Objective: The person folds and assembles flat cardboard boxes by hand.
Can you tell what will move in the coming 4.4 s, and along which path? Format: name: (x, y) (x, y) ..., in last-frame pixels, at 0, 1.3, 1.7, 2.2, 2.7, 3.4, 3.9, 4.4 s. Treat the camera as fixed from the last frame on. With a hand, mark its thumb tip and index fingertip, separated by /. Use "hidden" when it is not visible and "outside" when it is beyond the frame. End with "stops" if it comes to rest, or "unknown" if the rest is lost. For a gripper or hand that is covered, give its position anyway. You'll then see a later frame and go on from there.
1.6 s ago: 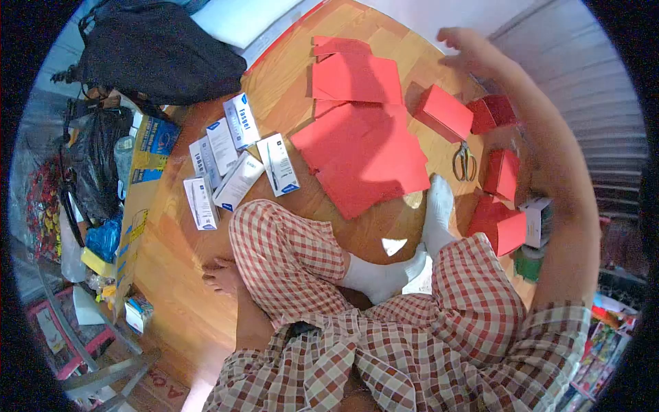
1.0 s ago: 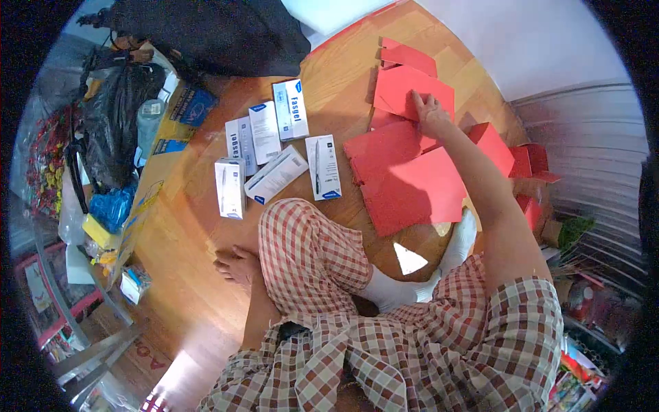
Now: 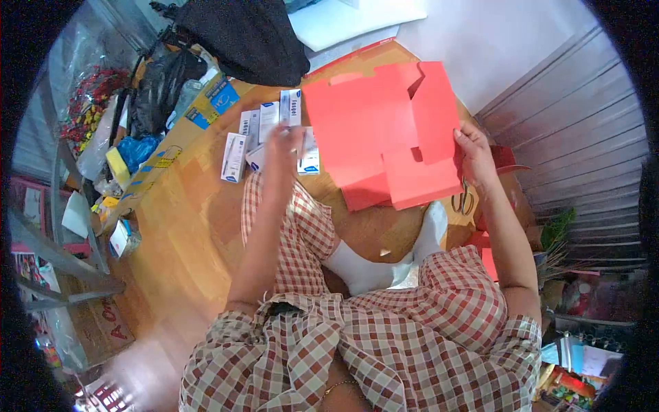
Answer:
red cardboard box: (383, 132) (410, 134) (408, 138) (390, 149) (389, 159) (400, 193) (399, 211) (393, 213)
left hand: (269, 137)/(280, 127) (368, 143)/(324, 101) (371, 148)/(370, 130) (376, 140)/(358, 120) (383, 148)/(341, 128) (403, 196)/(360, 129) (401, 223)/(378, 150) (394, 227)/(382, 154)
right hand: (455, 128)/(444, 124) (427, 183)/(454, 111) (412, 196)/(463, 132) (413, 214)/(438, 148) (418, 175)/(418, 145) (420, 175)/(422, 140) (419, 227)/(404, 166) (421, 225)/(407, 164)

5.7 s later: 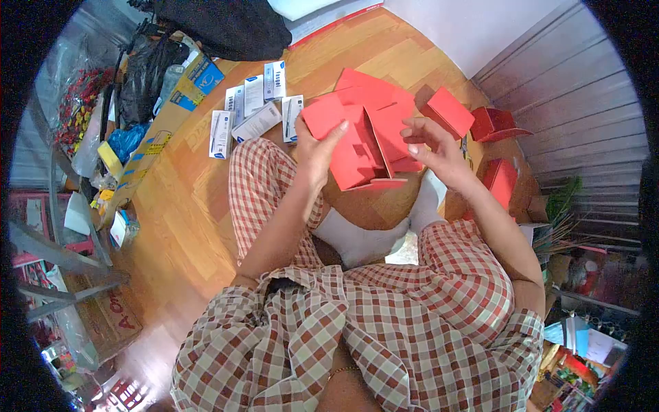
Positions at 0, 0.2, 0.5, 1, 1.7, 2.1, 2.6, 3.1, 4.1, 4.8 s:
red cardboard box: (358, 142) (352, 133) (357, 133) (371, 146) (370, 143) (370, 145) (372, 147) (374, 145) (383, 145) (376, 144)
left hand: (348, 125)/(319, 108) (337, 108)/(306, 98) (354, 117)/(312, 100) (364, 137)/(319, 112) (365, 134)/(322, 108) (364, 134)/(322, 108) (369, 138)/(328, 108) (367, 136)/(330, 105) (388, 152)/(331, 107) (379, 152)/(328, 108)
right hand: (407, 150)/(404, 123) (404, 164)/(396, 125) (393, 164)/(393, 136) (413, 145)/(410, 141) (413, 143)/(408, 130) (418, 148)/(402, 131) (409, 169)/(407, 132) (404, 180)/(406, 133) (409, 157)/(417, 130) (406, 158)/(413, 137)

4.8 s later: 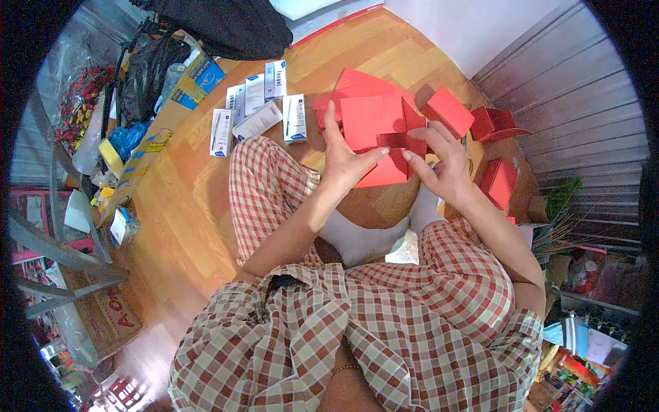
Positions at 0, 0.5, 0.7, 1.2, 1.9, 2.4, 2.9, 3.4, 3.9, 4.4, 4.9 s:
red cardboard box: (378, 140) (376, 142) (377, 143) (375, 144) (375, 146) (386, 153) (397, 162) (392, 161) (390, 165) (385, 163) (386, 158)
left hand: (381, 149)/(331, 104) (384, 149)/(331, 107) (383, 149)/(332, 109) (380, 150)/(330, 110) (375, 151)/(329, 108) (382, 163)/(347, 109) (391, 173)/(375, 113) (386, 174)/(369, 114) (381, 179)/(362, 118) (378, 173)/(356, 115) (380, 167)/(346, 113)
right hand: (408, 155)/(416, 134) (405, 159)/(413, 142) (405, 162)/(412, 144) (403, 164)/(409, 146) (400, 165)/(406, 141) (416, 143)/(424, 113) (410, 172)/(409, 121) (405, 174)/(403, 118) (415, 165)/(407, 128) (409, 159)/(409, 133) (410, 158)/(413, 127)

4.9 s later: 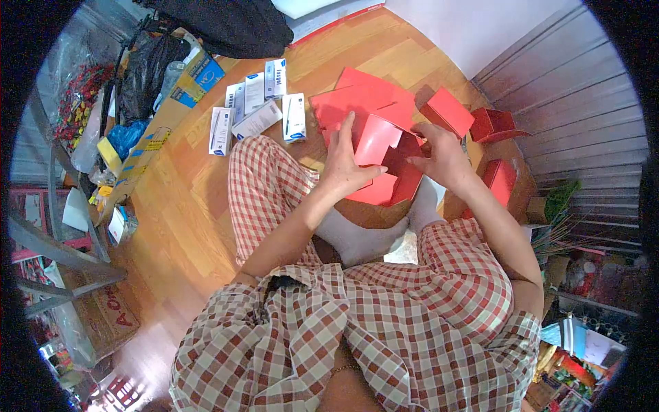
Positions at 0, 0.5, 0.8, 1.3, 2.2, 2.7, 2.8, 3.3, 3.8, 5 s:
red cardboard box: (387, 160) (386, 157) (386, 157) (383, 164) (378, 156) (370, 139) (366, 137) (378, 137) (387, 140) (375, 135)
left hand: (381, 168)/(348, 114) (381, 166)/(344, 113) (381, 166)/(345, 113) (370, 141)/(342, 113) (363, 129)/(345, 118) (341, 113)/(334, 110) (343, 113)/(328, 109) (351, 119)/(333, 116) (361, 124)/(342, 119) (351, 114)/(337, 109)
right hand: (411, 160)/(414, 130) (415, 151)/(415, 133) (419, 152)/(413, 135) (418, 155)/(406, 141) (399, 171)/(401, 117) (402, 156)/(407, 117) (402, 151)/(406, 123) (423, 124)/(429, 122) (416, 128)/(433, 121) (403, 149)/(408, 106)

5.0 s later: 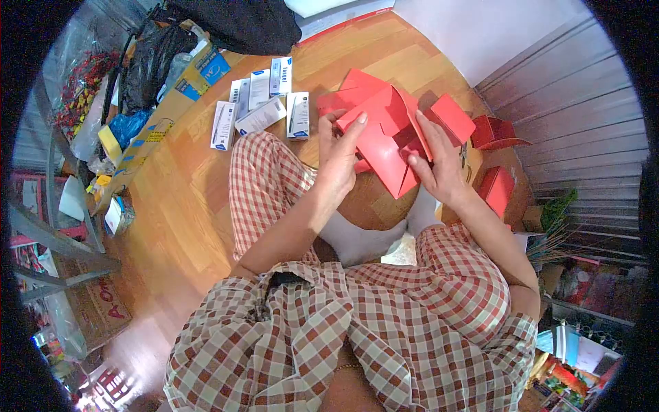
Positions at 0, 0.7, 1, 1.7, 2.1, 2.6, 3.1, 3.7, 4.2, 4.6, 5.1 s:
red cardboard box: (385, 139) (389, 144) (390, 147) (392, 145) (393, 144) (382, 137) (380, 131) (412, 128) (439, 140) (482, 125) (497, 89)
left hand: (363, 117)/(347, 111) (392, 145)/(348, 103) (391, 153)/(348, 99) (391, 153)/(348, 100) (390, 148)/(347, 97) (369, 133)/(331, 96) (353, 121)/(324, 95) (386, 177)/(388, 126) (389, 189)/(404, 151) (216, 147)/(203, 145) (211, 209)/(196, 218)
right hand: (412, 154)/(419, 113) (401, 154)/(412, 115) (399, 155)/(405, 123) (397, 149)/(412, 120) (398, 147)/(415, 116) (397, 152)/(415, 112) (399, 150)/(415, 112) (455, 120)/(432, 124) (464, 127)/(459, 132) (514, 133)/(510, 132) (522, 106)/(517, 108)

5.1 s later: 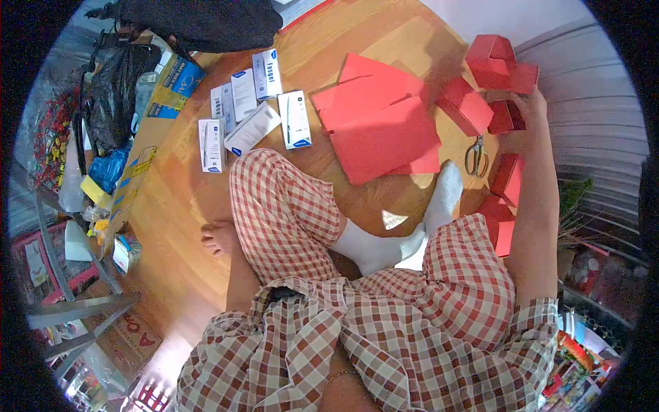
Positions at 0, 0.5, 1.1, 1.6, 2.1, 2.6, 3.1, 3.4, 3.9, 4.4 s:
flat red cardboard box blank: (375, 131) (375, 131) (383, 136) (382, 143) (384, 144) (386, 145) (387, 146) (388, 147) stops
left hand: (215, 220)/(202, 231) (219, 223)/(207, 233) (222, 225)/(209, 232) (223, 225)/(211, 233) (225, 226)/(213, 234) (227, 226)/(214, 233) (229, 225)/(216, 234) (230, 225)/(217, 233) (233, 225)/(220, 233) (236, 225)/(223, 235)
right hand: (526, 80)/(521, 81) (417, 103)/(418, 88) (427, 148)/(429, 125) (432, 154)/(437, 143) (437, 154)/(434, 144) (440, 157)/(439, 146) (442, 157)/(441, 145) (442, 156)/(442, 145) (443, 159)/(444, 146) (444, 120)/(449, 99)

